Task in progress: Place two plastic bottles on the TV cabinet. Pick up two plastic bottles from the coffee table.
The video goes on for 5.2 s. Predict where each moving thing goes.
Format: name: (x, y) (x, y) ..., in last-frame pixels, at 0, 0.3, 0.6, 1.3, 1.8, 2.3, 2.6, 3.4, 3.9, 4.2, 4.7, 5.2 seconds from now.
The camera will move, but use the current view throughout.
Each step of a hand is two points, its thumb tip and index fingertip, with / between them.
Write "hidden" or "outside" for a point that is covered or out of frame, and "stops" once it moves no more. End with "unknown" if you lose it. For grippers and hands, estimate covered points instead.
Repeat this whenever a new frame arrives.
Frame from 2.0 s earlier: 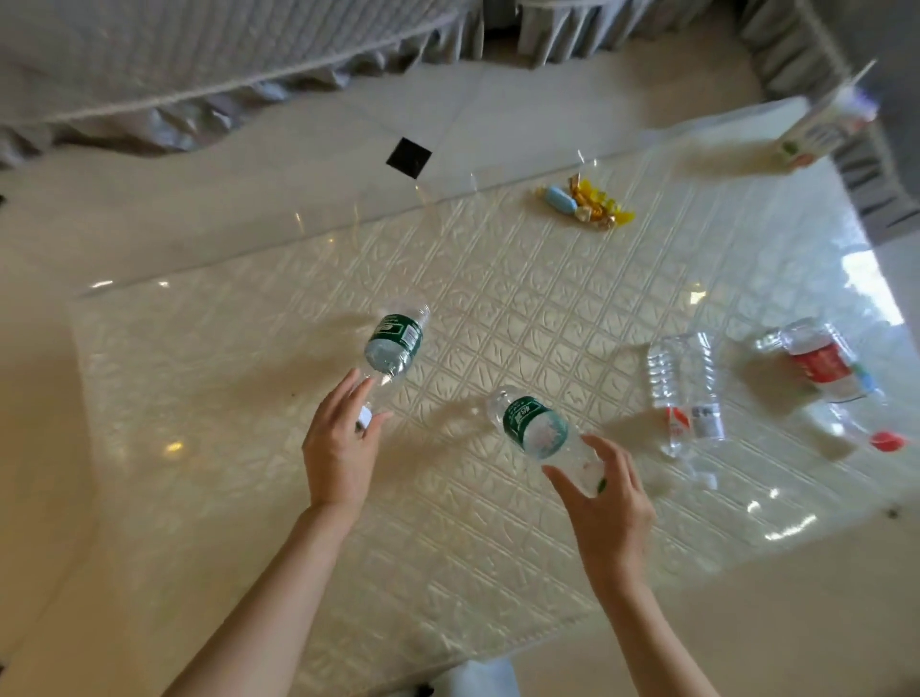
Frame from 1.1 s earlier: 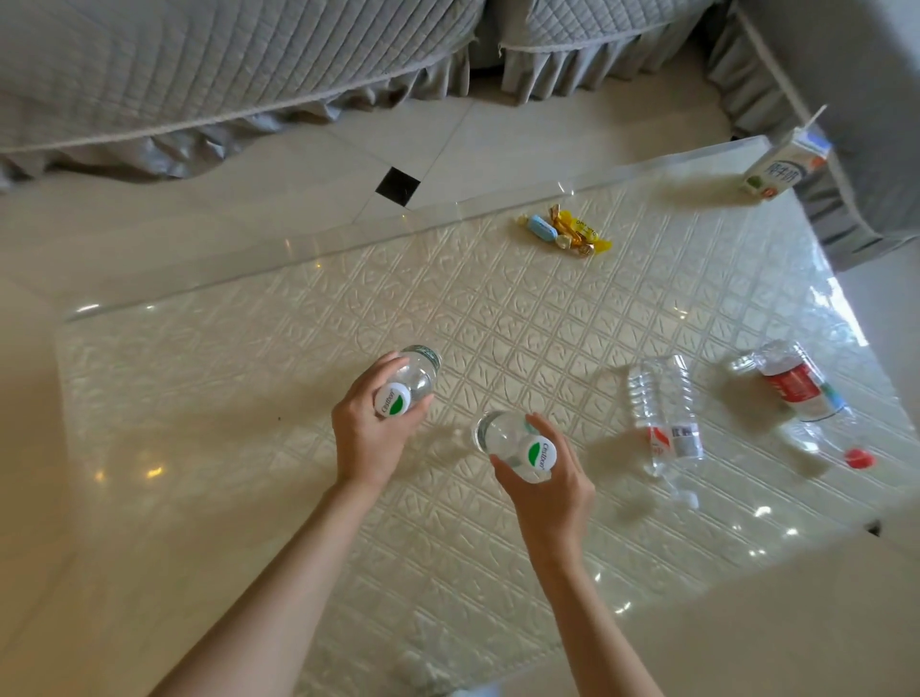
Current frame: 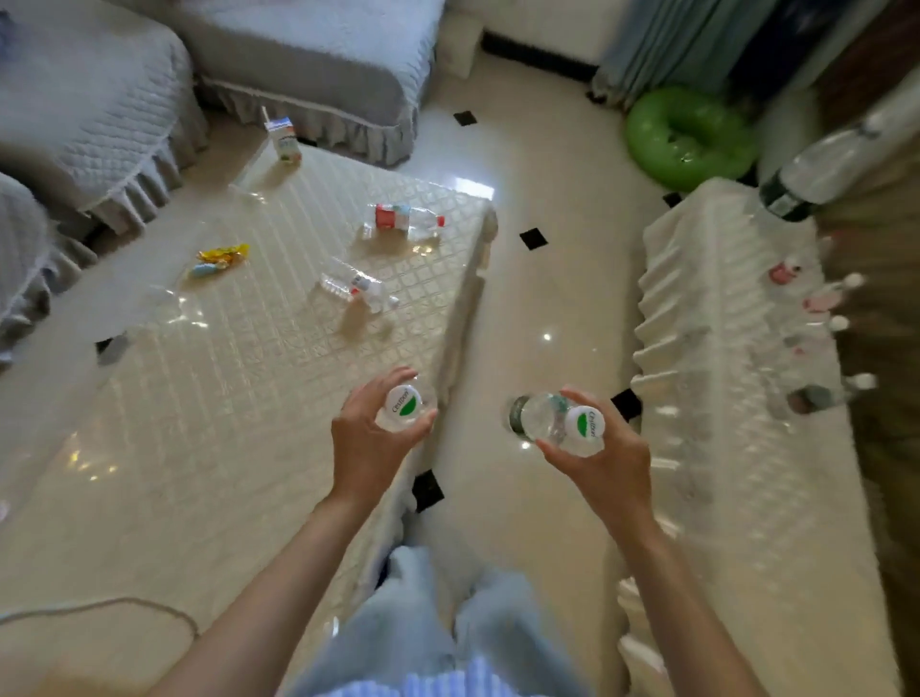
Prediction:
green-label plastic bottle: (404, 404) (572, 476) (703, 560) (829, 520) (831, 485) (816, 481) (800, 494) (829, 495) (830, 494) (830, 494) (830, 494) hidden
green-label plastic bottle: (553, 420) (711, 543) (845, 670) outside (910, 593) (858, 561) (839, 567) (858, 564) (861, 563) (862, 562) (862, 562) hidden
left hand: (436, 416)/(416, 374) (640, 525)/(633, 473) (808, 646)/(809, 585) outside outside (895, 498)/(893, 471) (870, 509)/(867, 483) (906, 513)/(900, 482) (877, 444)/(862, 419) (770, 437)/(757, 409) (585, 473)/(559, 443) (534, 404)/(506, 389)
right hand: (537, 444)/(559, 396) (721, 583)/(772, 542) outside outside outside (903, 548)/outside (879, 553)/(907, 554) (918, 556)/outside outside (910, 485)/(904, 469) (713, 444)/(710, 418) (623, 349)/(616, 325)

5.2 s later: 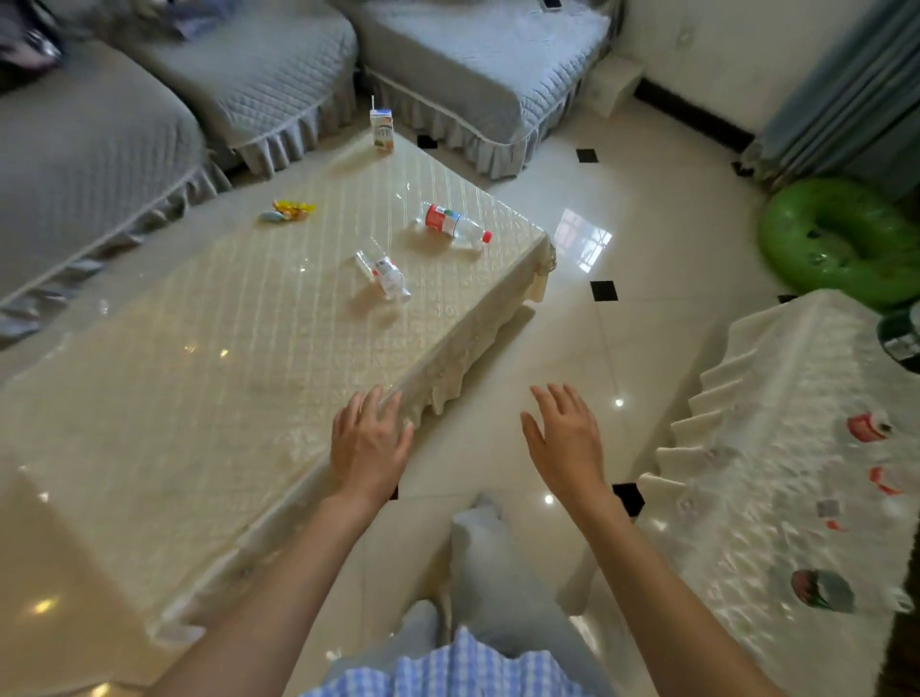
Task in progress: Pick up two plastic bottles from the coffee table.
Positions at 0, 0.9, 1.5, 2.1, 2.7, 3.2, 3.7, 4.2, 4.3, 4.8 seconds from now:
clear ribbed bottle with white cap: (384, 273) (384, 273) (384, 273) (384, 273) (377, 271) (372, 241) (374, 224) (374, 200) (375, 185) (415, 101)
red-label bottle with red cap: (453, 224) (453, 224) (453, 224) (453, 224) (448, 227) (429, 198) (411, 190) (426, 170) (436, 158) (496, 101)
left hand: (405, 426)/(392, 400) (413, 242)/(399, 221) (409, 216)/(388, 207) (418, 271)/(391, 261) (405, 287)/(379, 273) (386, 243)/(369, 235) (389, 215)/(362, 205) (388, 187)/(363, 177) (389, 170)/(363, 159) (438, 85)/(413, 60)
right hand: (527, 413)/(538, 387) (505, 220)/(507, 201) (477, 185)/(471, 170) (477, 236)/(469, 215) (472, 245)/(466, 222) (445, 203)/(444, 186) (413, 195)/(408, 173) (428, 176)/(423, 150) (439, 167)/(432, 136) (499, 109)/(495, 73)

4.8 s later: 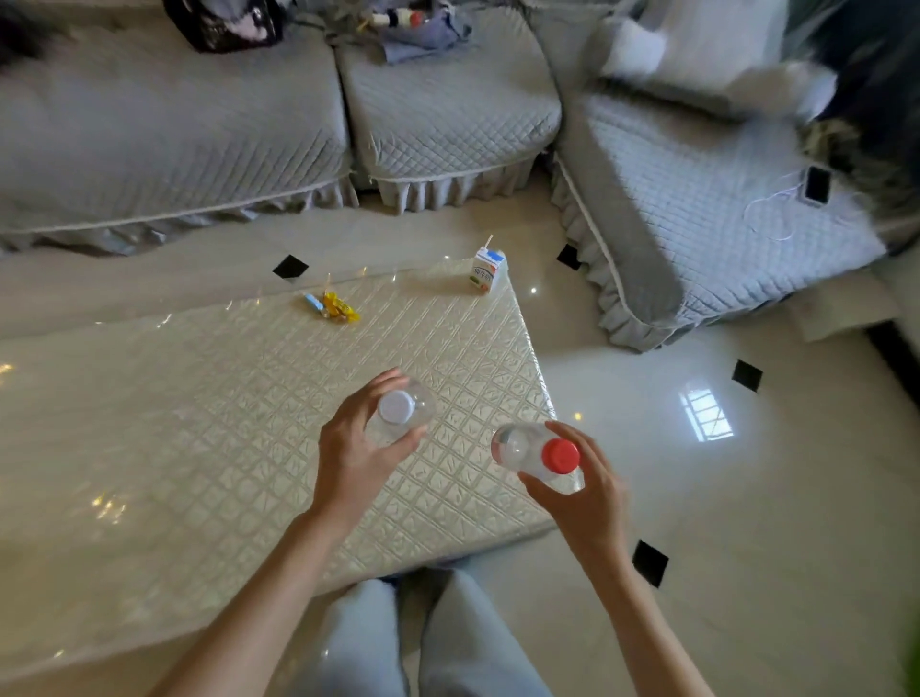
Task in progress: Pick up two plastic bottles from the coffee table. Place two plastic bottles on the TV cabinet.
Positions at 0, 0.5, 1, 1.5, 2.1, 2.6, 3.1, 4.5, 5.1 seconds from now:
clear ribbed bottle with white cap: (401, 410) (420, 459) (427, 657) outside outside outside outside outside outside
red-label bottle with red cap: (533, 451) (562, 600) outside outside hidden hidden hidden outside outside
left hand: (425, 429)/(408, 382) (428, 501)/(440, 442) outside/(450, 685) outside unknown
right hand: (519, 482)/(545, 430) (521, 626)/(584, 596) outside outside unknown

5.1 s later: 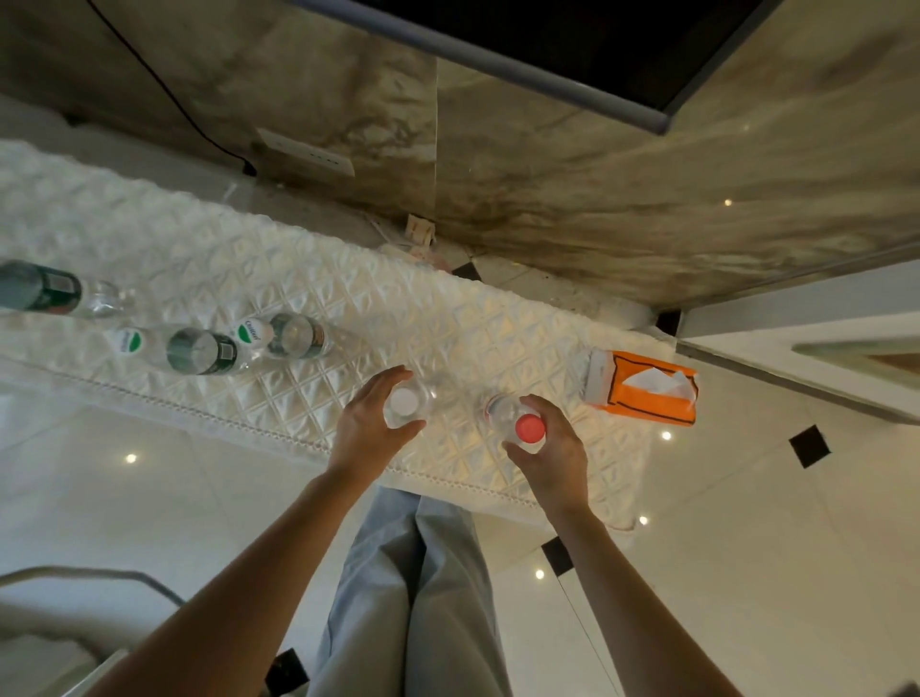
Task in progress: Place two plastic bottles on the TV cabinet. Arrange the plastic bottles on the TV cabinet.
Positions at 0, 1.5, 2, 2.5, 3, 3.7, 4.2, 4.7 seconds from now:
clear ribbed bottle with white cap: (410, 400) hidden hidden hidden hidden outside hidden hidden
left hand: (423, 425)/(408, 375) outside outside outside outside outside outside outside
right hand: (502, 446)/(526, 400) outside outside outside outside outside outside outside

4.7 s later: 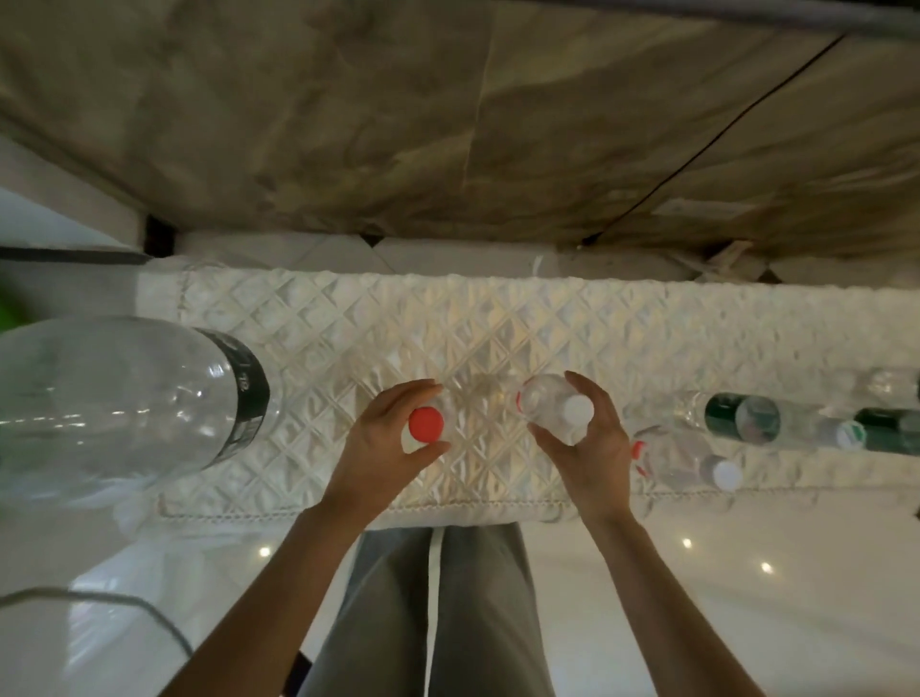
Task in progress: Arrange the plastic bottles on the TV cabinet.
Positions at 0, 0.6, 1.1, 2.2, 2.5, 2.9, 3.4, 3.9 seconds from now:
small red-label bottle with red cap: (428, 417) (418, 401) (419, 363) stops
white-capped bottle with red-white label: (551, 404) (535, 395) (483, 357) (473, 352) stops
left hand: (451, 448)/(436, 386) (435, 435)/(425, 376) (435, 388)/(416, 332) (432, 387)/(410, 331) (433, 386)/(412, 329) (434, 384)/(411, 324) (433, 392)/(403, 330) (429, 388)/(406, 330)
right hand: (531, 425)/(570, 374) (515, 420)/(544, 365) (469, 385)/(484, 325) (460, 385)/(475, 321) (463, 387)/(476, 322) (464, 389)/(479, 321) (465, 393)/(492, 325) (464, 389)/(487, 331)

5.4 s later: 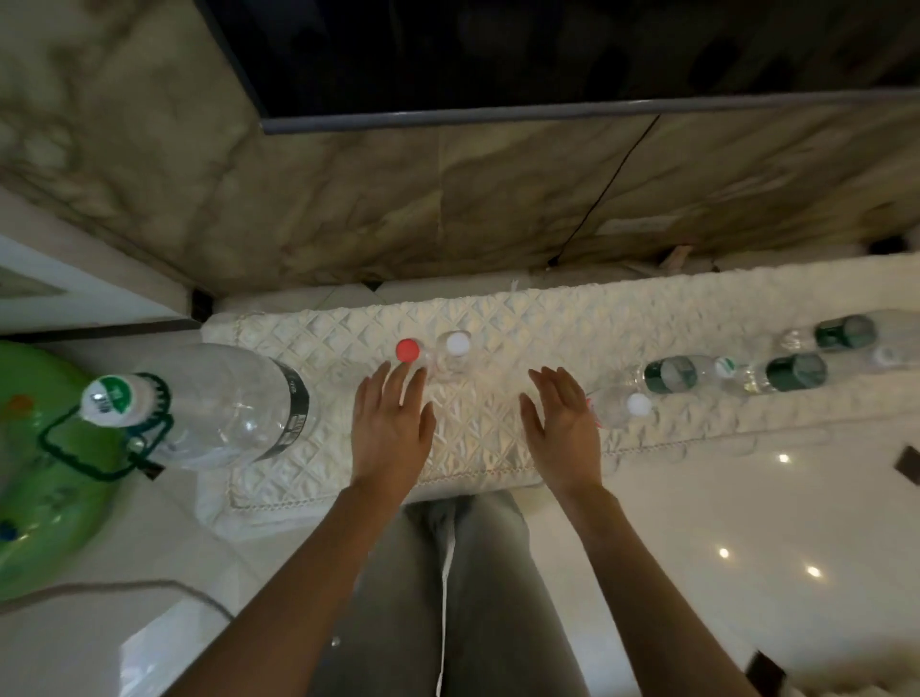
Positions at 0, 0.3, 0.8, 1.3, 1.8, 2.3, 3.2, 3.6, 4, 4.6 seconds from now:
white-capped bottle with red-white label: (615, 405) (615, 405) (615, 405) (608, 410) (601, 409) (557, 362) (496, 344) stops
green-label plastic bottle: (676, 375) (676, 375) (676, 375) (677, 376) (679, 371) (633, 353) (542, 353) (537, 346) stops
left hand: (425, 409)/(417, 374) (530, 413)/(513, 379) (654, 421)/(624, 379) (628, 428)/(608, 388) (625, 425)/(604, 383) (572, 387)/(552, 335) (504, 371)/(493, 321) (507, 361)/(497, 317) (511, 359)/(500, 314) (510, 356)/(504, 320)
right hand: (528, 398)/(535, 378) (610, 426)/(613, 405) (727, 405)/(746, 365) (693, 395)/(695, 352) (690, 386)/(693, 348) (637, 371)/(654, 327) (537, 370)/(545, 330) (527, 362)/(535, 324) (528, 355)/(533, 316) (524, 355)/(532, 316)

